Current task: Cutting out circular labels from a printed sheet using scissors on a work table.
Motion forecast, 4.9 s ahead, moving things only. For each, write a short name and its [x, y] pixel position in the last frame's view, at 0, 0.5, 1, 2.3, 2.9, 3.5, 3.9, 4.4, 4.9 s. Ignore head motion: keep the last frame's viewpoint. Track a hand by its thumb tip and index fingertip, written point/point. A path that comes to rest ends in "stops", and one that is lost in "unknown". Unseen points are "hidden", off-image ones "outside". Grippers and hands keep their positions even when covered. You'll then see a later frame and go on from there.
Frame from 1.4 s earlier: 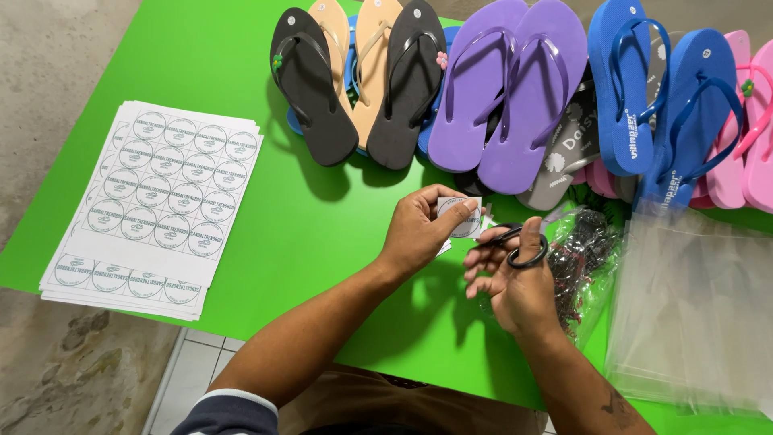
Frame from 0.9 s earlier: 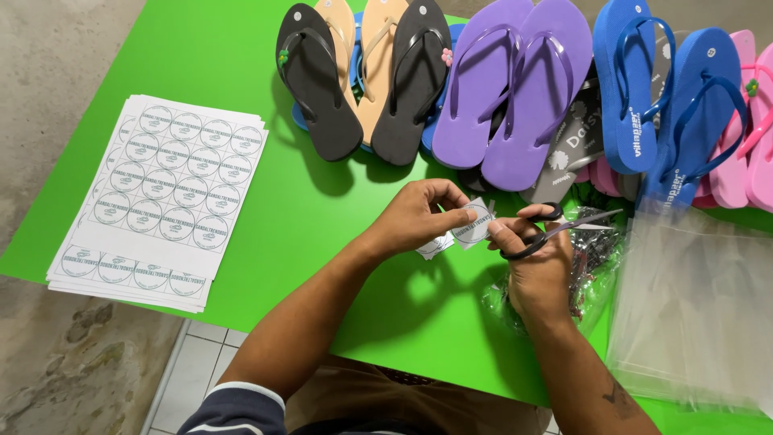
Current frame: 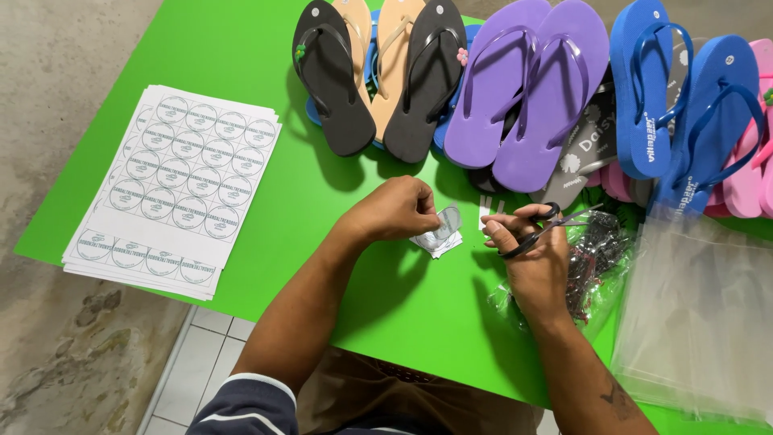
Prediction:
black-handled scissors: [543, 226] [502, 234] [470, 230] stops
printed sheet of round labels: [187, 176] [187, 176] [187, 176] [187, 176] [185, 172] [217, 172] [215, 172] [217, 170] [211, 167]
stack of printed label sheets: [175, 193] [175, 193] [175, 193] [175, 193] [175, 192] [201, 187] stops
left hand: [435, 224]/[427, 224] [419, 262]/[427, 213] [422, 259]/[426, 220] [431, 238]/[425, 205] [239, 163]/[182, 148] [238, 158]/[197, 137] [235, 186]/[183, 164] [267, 209]/[227, 193] [285, 162]/[314, 135]
right hand: [488, 222]/[516, 213] [461, 242]/[486, 218] [459, 253]/[486, 220] [452, 248]/[484, 222] stops

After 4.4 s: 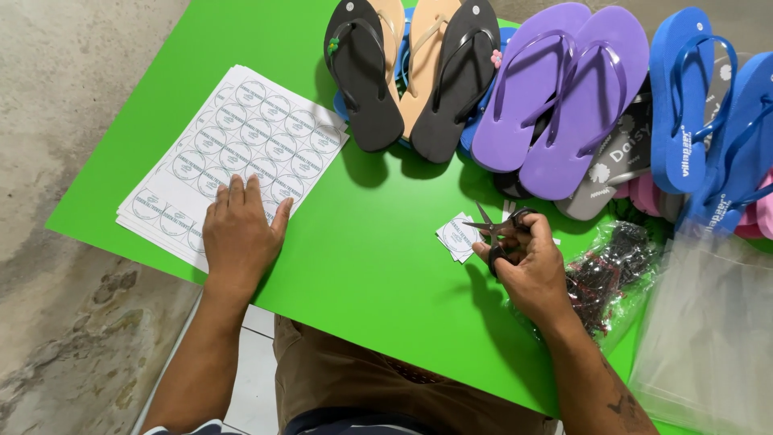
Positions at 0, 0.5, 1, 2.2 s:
black-handled scissors: [499, 231] [498, 232] [498, 232] [553, 245]
printed sheet of round labels: [245, 160] [239, 156] [241, 153] [400, 168]
left hand: [292, 201]/[252, 183] [310, 156]/[340, 131] [313, 148]/[343, 130] [464, 281]/[468, 273]
right hand: [475, 247]/[507, 228] [475, 247]/[507, 228] [475, 248]/[507, 228] [537, 243]/[523, 233]

